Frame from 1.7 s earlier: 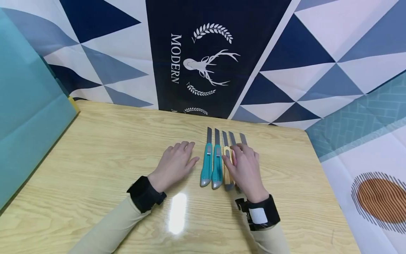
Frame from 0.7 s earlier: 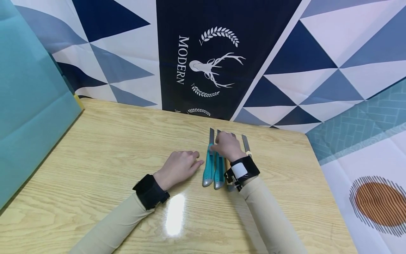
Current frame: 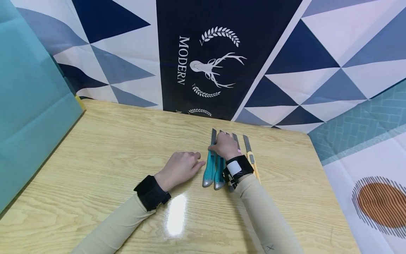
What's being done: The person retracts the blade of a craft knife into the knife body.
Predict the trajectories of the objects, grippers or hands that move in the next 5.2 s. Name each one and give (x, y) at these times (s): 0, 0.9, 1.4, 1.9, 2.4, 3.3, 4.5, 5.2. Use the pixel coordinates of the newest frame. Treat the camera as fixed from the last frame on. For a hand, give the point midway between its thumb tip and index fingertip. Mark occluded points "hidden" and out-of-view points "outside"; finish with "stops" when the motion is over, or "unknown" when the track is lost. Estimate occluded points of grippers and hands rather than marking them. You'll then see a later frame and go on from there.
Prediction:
teal craft knife: (211, 162) (210, 165) (211, 164) (212, 161) (214, 152) (213, 149) (215, 151) (215, 147)
left hand: (207, 164) (206, 163) (207, 163) (213, 173) (213, 178) (213, 174) (214, 175) (213, 170)
right hand: (219, 148) (214, 149) (215, 149) (219, 145) (223, 136) (221, 138) (224, 142) (224, 138)

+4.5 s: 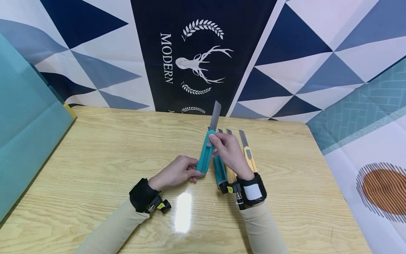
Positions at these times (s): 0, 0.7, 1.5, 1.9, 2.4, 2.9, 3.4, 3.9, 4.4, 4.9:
teal craft knife: (207, 150) (207, 146) (210, 144) (209, 143) (210, 141) stops
left hand: (209, 174) (207, 169) (208, 168) (208, 166) stops

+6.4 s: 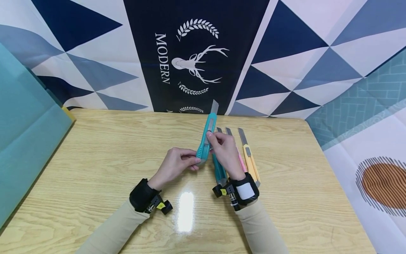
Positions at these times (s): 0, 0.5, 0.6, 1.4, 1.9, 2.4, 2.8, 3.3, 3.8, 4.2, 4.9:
right hand: (213, 137) (212, 139) (212, 139) (209, 141) (208, 138) (207, 142) stops

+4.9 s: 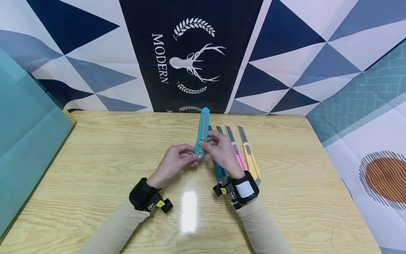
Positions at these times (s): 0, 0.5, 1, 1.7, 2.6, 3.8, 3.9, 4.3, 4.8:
teal craft knife: (203, 131) (202, 133) (194, 141) (161, 142) (151, 147) stops
left hand: (204, 154) (203, 151) (197, 148) (165, 148) (154, 152) (152, 153) (151, 151) (164, 144) (208, 166)
right hand: (207, 140) (207, 139) (201, 144) (203, 142) (207, 140) (215, 137) (216, 136) (223, 137) (220, 145)

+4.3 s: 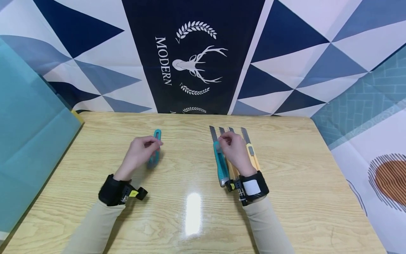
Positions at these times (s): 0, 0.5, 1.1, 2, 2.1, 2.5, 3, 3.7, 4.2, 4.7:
teal craft knife: (220, 159) (220, 159) (215, 164) (211, 155) (211, 153) (211, 149) (210, 148) (212, 148) (212, 150) (211, 152)
left hand: (168, 144) (210, 166) (209, 171) (211, 171) (212, 172) (213, 173) (212, 170) (210, 167) (211, 169) (212, 171)
right hand: (226, 138) (223, 146) (220, 155) (217, 144) (216, 142) (218, 137) (218, 136) (223, 131) (223, 132) (220, 134)

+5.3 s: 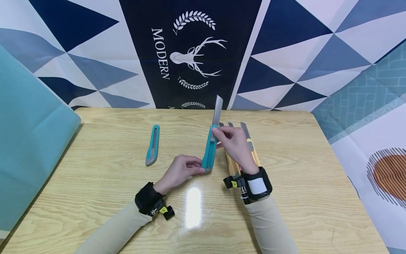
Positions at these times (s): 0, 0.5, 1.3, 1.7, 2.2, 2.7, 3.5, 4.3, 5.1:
teal craft knife: (211, 147) (212, 147) (211, 147) (211, 145) (211, 144) (212, 145) (209, 142) stops
left hand: (212, 169) (212, 169) (211, 168) (210, 167) (210, 165) (211, 166) (210, 164) stops

